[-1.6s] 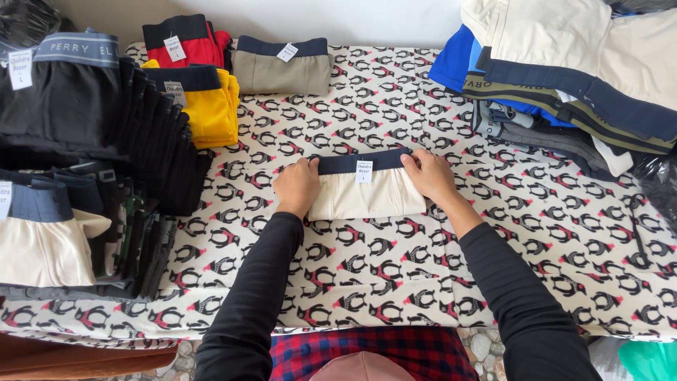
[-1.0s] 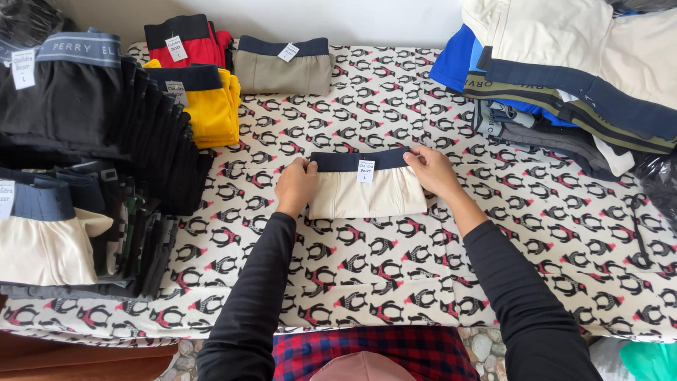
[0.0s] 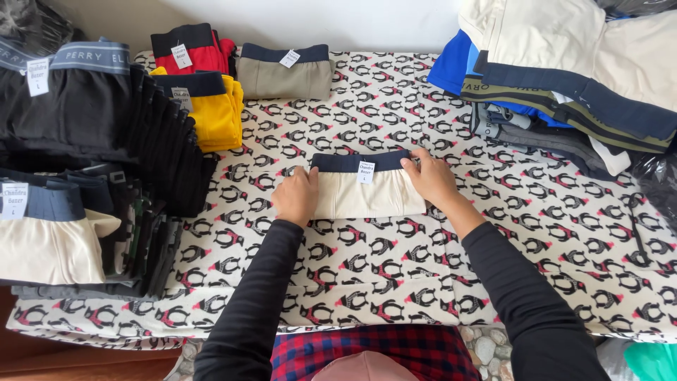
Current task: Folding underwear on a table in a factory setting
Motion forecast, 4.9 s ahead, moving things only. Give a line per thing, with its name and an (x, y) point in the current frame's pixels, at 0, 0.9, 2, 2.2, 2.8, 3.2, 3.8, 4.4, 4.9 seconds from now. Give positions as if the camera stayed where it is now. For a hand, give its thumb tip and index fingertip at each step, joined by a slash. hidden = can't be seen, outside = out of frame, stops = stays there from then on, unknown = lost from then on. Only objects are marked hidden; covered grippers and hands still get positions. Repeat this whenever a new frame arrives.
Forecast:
left hand: (316, 170)/(305, 183) (325, 184)/(319, 178) (363, 196)/(358, 173) (362, 198)/(361, 176) (361, 199)/(362, 176) (345, 178)/(341, 159) (329, 162)/(323, 159) (350, 171)/(347, 156) (373, 193)/(371, 169)
right hand: (405, 161)/(414, 157) (403, 180)/(400, 167) (369, 188)/(367, 187) (387, 170)/(383, 165) (401, 161)/(402, 152) (373, 175)/(371, 157) (384, 165)/(390, 157) (387, 163)/(389, 158) (400, 159)/(397, 148)

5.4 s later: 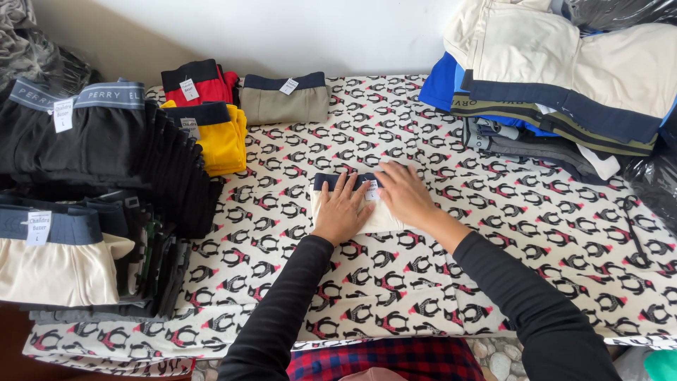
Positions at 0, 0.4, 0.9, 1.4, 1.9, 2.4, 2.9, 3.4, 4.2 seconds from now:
left hand: (372, 207)/(368, 183) (368, 207)/(353, 180) (345, 210)/(337, 183) (345, 210)/(337, 184) (371, 217)/(361, 193) (369, 207)/(358, 187) (364, 209)/(349, 184) (346, 200)/(335, 180) (321, 179)/(313, 178)
right hand: (378, 189)/(374, 174) (372, 198)/(371, 177) (362, 206)/(361, 187) (371, 200)/(365, 199) (369, 201)/(366, 195) (371, 198)/(374, 174) (371, 197)/(373, 174) (379, 191)/(377, 170) (398, 171)/(403, 163)

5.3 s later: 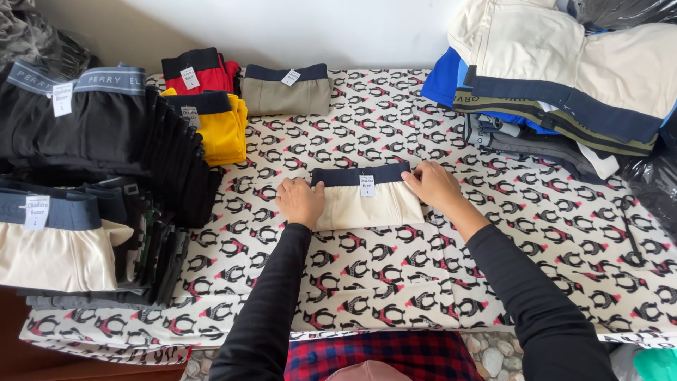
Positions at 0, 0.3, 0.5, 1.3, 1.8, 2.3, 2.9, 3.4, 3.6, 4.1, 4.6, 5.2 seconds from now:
cream boxer briefs with navy waistband: (366, 198) (364, 198) (367, 198) (365, 198) (334, 185) (83, 201) (51, 208) (53, 216) (53, 213) (60, 225) (53, 230) (81, 232)
left hand: (323, 185)/(307, 190) (320, 187)/(309, 189) (319, 187)/(311, 187) (314, 189)/(311, 186) (272, 173)/(277, 170) outside outside outside outside (15, 172)/outside (1, 184)/outside (88, 146)/(43, 117)
right hand: (404, 175)/(415, 176) (400, 178)/(411, 174) (400, 181)/(411, 162) (404, 189)/(400, 176) (382, 189)/(373, 173) (179, 232)/(164, 194) (105, 227)/(102, 191) (110, 250)/(90, 210) (111, 252)/(88, 210) (120, 245)/(87, 238) (141, 263)/(89, 236) (157, 256)/(116, 216)

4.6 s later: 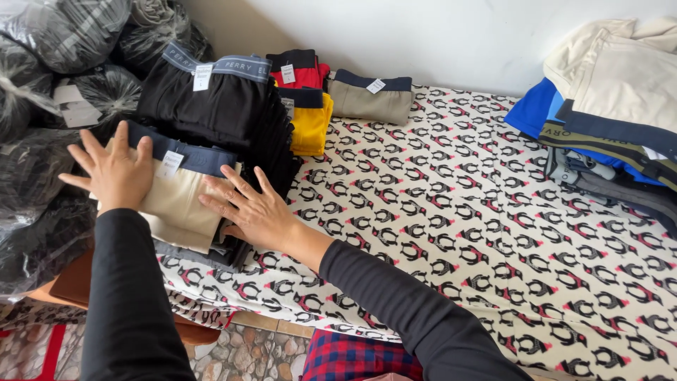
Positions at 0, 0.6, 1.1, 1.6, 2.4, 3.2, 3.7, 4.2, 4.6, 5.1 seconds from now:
cream boxer briefs with navy waistband: (635, 93) (635, 93) (635, 93) outside (618, 171) (490, 185) (488, 112) (447, 179) (447, 192) (449, 201)
left hand: (145, 138)/(123, 122) (218, 117)/(189, 87) (424, 179)/(423, 150) (528, 175)/(533, 149) (529, 150)/(525, 142) (385, 127)/(385, 123) (372, 88)/(385, 88) (364, 225)/(368, 217) (356, 241)/(360, 237) (352, 251)/(355, 248)
right hand: (230, 227)/(200, 195) (247, 223)/(228, 182) (470, 162)/(478, 130) (633, 139)/(651, 115) (573, 157)/(568, 151) (560, 178)/(546, 150) (572, 98)/(566, 91) (500, 237)/(493, 233) (509, 260)/(501, 257) (509, 273)/(502, 267)

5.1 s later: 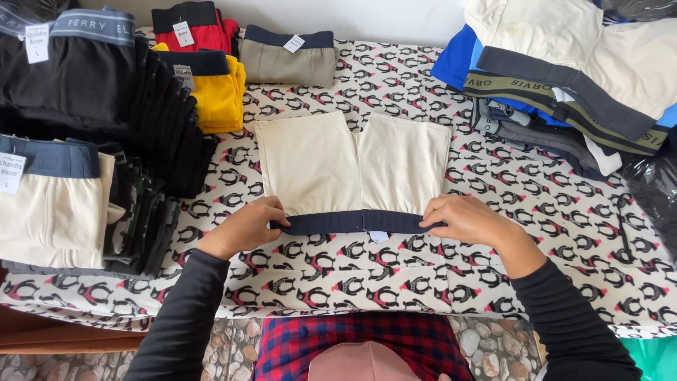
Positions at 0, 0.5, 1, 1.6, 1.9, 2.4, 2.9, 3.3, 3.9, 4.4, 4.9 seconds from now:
left hand: (278, 233)/(283, 229) (410, 245)/(417, 222) (439, 238)/(441, 218) (439, 242)/(444, 225) (439, 244)/(444, 227) (411, 220)/(405, 196) (356, 173)/(355, 155) (330, 149)/(316, 132) (347, 168)/(327, 150) (352, 190)/(341, 160) (427, 245)/(419, 218)
right hand: (431, 233)/(425, 227) (445, 138)/(444, 133) (446, 125)/(445, 123) (449, 123)/(447, 124) (449, 127)/(444, 127) (378, 168)/(370, 148) (373, 155)/(370, 138) (340, 191)/(341, 166) (341, 191)/(342, 167) (366, 173)/(360, 152) (433, 145)/(431, 132)

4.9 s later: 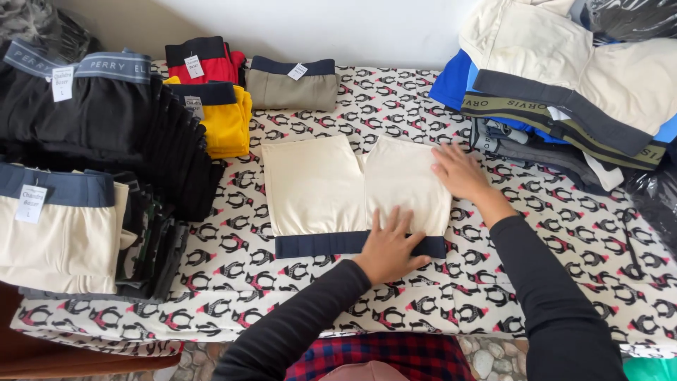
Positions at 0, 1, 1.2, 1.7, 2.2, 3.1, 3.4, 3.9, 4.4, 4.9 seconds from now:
cream boxer briefs with navy waistband: (359, 196) (344, 198) (337, 194) (339, 195) (340, 194) (341, 193) (341, 194) (338, 193) (344, 188) (345, 190)
left hand: (431, 260)/(423, 234) (417, 243)/(420, 236) (395, 238)/(400, 232) (394, 238)/(389, 226) (421, 246)/(408, 216) (417, 247)/(402, 218) (399, 239)/(389, 214) (363, 232)/(343, 209) (297, 231)/(275, 209) (305, 236)/(305, 205)
right hand: (433, 163)/(431, 150) (413, 137)/(417, 130) (388, 131)/(388, 125) (385, 131)/(388, 128) (407, 142)/(407, 138) (373, 163)/(373, 147) (359, 166)/(362, 148) (312, 181)/(305, 164) (283, 157)/(277, 143) (288, 144)/(286, 136)

